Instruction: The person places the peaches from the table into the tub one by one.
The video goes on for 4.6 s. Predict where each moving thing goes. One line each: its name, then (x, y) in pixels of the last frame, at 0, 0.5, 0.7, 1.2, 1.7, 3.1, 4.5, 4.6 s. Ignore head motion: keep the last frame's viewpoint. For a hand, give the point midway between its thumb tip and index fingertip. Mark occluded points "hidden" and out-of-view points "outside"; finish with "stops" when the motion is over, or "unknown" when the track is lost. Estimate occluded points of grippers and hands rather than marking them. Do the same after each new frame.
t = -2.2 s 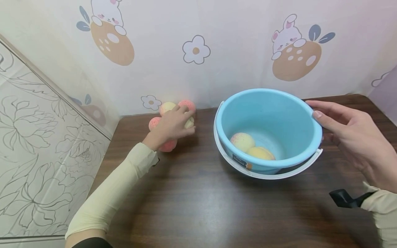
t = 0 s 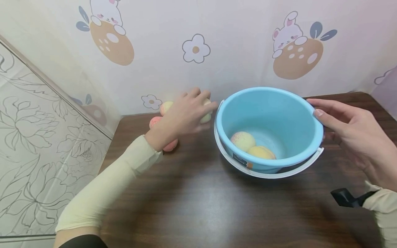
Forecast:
pink and yellow peach: (201, 112) (205, 104) (208, 101) (226, 102) (247, 112) (253, 122) (258, 131) (259, 132)
left hand: (220, 114) (222, 103) (225, 101) (242, 102) (264, 113) (265, 131) (270, 140) (270, 141)

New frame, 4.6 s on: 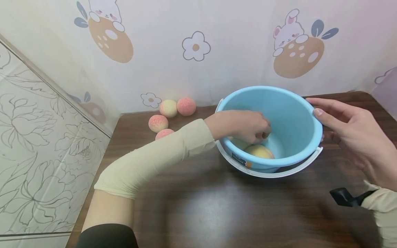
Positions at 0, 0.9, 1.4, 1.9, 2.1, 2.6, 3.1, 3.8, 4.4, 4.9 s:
left hand: (270, 140) (264, 128) (251, 115) (231, 101) (224, 97) (207, 100) (188, 111) (185, 124) (184, 129) (183, 135)

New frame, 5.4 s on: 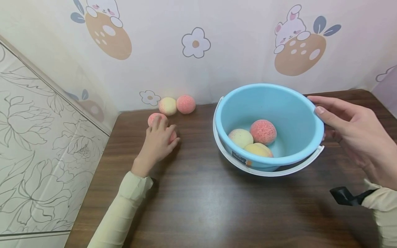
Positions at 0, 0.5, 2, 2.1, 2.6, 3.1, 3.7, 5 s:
mostly pink peach: (167, 137) (168, 137) (176, 125) (177, 124) (186, 118) (193, 112) (211, 102) (247, 106)
left hand: (182, 134) (182, 135) (187, 125) (189, 124) (198, 118) (208, 110) (226, 101) (263, 113)

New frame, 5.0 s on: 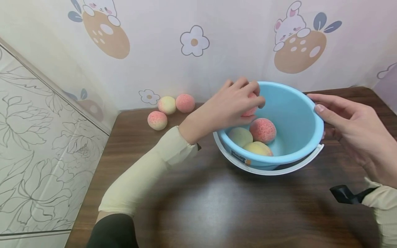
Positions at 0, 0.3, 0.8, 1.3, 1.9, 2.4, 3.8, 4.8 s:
mostly pink peach: (246, 105) (248, 108) (250, 114) (248, 118) stops
left hand: (263, 112) (265, 117) (265, 122) (263, 127) (262, 119) (260, 113) (197, 101) (177, 114)

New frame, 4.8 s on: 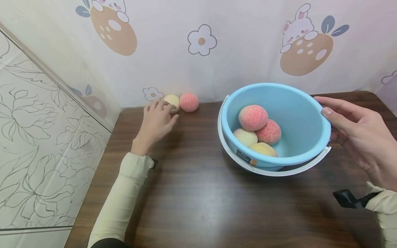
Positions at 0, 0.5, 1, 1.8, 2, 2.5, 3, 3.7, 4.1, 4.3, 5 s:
pink and pale yellow peach: (161, 119) (161, 119) (161, 120) (162, 120) (164, 121) (167, 121) (171, 120) (183, 110) (197, 100) (205, 97) (232, 100)
left hand: (182, 113) (178, 118) (177, 120) (178, 120) (179, 121) (182, 120) (185, 117) (197, 104) (211, 96) (219, 93) (247, 97)

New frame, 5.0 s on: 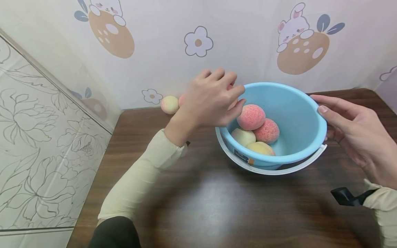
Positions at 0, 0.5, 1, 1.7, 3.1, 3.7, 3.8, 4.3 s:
pink and pale yellow peach: (227, 100) (244, 110) (249, 119) (245, 129) (241, 137) stops
left hand: (242, 96) (260, 107) (266, 114) (265, 133) (258, 115) (241, 95) (237, 93) (217, 89)

